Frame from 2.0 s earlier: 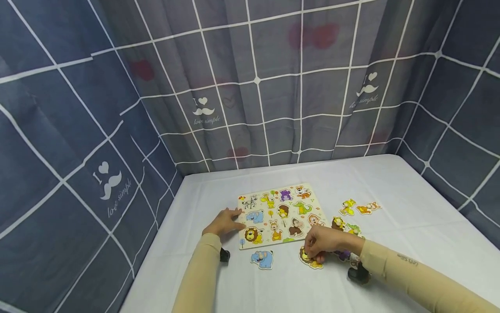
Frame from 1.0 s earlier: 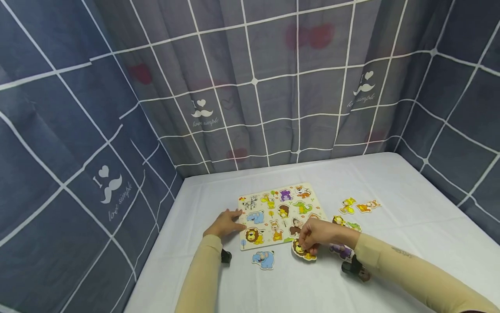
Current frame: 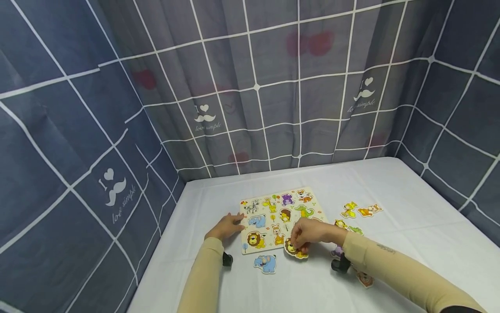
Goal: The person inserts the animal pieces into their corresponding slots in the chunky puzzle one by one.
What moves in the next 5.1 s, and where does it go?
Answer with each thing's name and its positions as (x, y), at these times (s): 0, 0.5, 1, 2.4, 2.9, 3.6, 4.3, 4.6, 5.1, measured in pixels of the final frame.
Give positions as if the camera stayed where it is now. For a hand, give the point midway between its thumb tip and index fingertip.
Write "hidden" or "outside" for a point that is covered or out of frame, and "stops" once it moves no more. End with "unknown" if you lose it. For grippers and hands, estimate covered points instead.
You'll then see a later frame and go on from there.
yellow lion puzzle piece: (295, 250) (289, 250) (286, 249) (273, 245) (270, 244) (263, 243) (258, 242) stops
right hand: (294, 250) (287, 250) (284, 249) (271, 246) (268, 245) (261, 244) (255, 242) stops

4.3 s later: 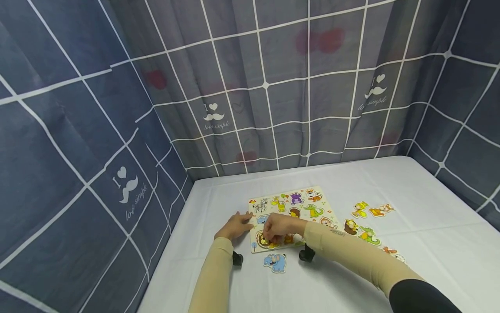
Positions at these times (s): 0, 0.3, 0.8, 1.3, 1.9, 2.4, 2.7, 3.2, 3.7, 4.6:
right hand: (264, 241) (262, 241) (261, 240) (260, 240) (261, 240) (265, 243) (274, 245) (272, 253) (271, 263) (271, 267)

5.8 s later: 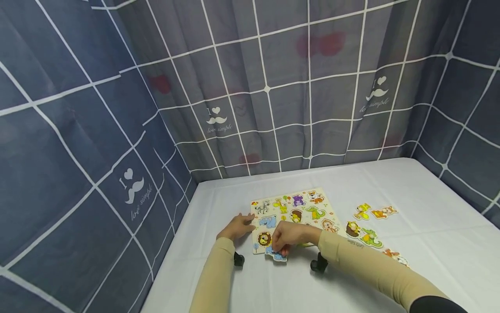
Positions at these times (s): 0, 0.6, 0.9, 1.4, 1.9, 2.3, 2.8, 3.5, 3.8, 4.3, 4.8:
blue elephant puzzle piece: (277, 254) (276, 244) (277, 238) (276, 231) (276, 226) (274, 224) (271, 224) (269, 222) stops
right hand: (273, 254) (272, 243) (274, 238) (272, 231) (273, 225) (273, 224) (270, 222) (267, 222) stops

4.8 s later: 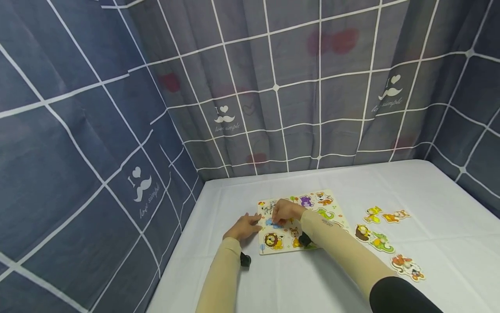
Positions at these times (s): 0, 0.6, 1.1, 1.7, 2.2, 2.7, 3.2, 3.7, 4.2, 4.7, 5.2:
right hand: (272, 224) (279, 229) (285, 229) (308, 235) (328, 242) (349, 252) (363, 261) (367, 264) (366, 264) (367, 262) (363, 259)

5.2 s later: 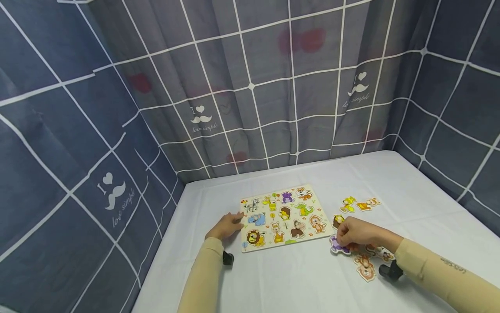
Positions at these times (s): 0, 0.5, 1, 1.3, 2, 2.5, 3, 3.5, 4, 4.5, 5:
purple hippo puzzle piece: (339, 245) (335, 240) (328, 234) (325, 232) (317, 227) (311, 220) (305, 210) (304, 208) (299, 202) (293, 200) (290, 200)
right hand: (340, 248) (335, 241) (329, 235) (326, 233) (318, 227) (312, 220) (307, 210) (305, 207) (299, 203) (295, 201) (290, 200)

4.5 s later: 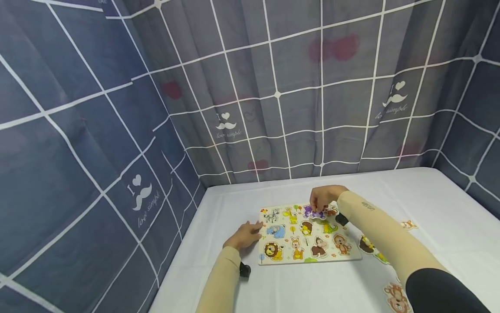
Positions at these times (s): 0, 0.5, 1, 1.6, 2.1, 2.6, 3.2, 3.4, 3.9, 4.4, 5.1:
right hand: (318, 214) (313, 213) (310, 213) (309, 214) (311, 214) (328, 205) (348, 205) (358, 210) (380, 222) (380, 229) (380, 231)

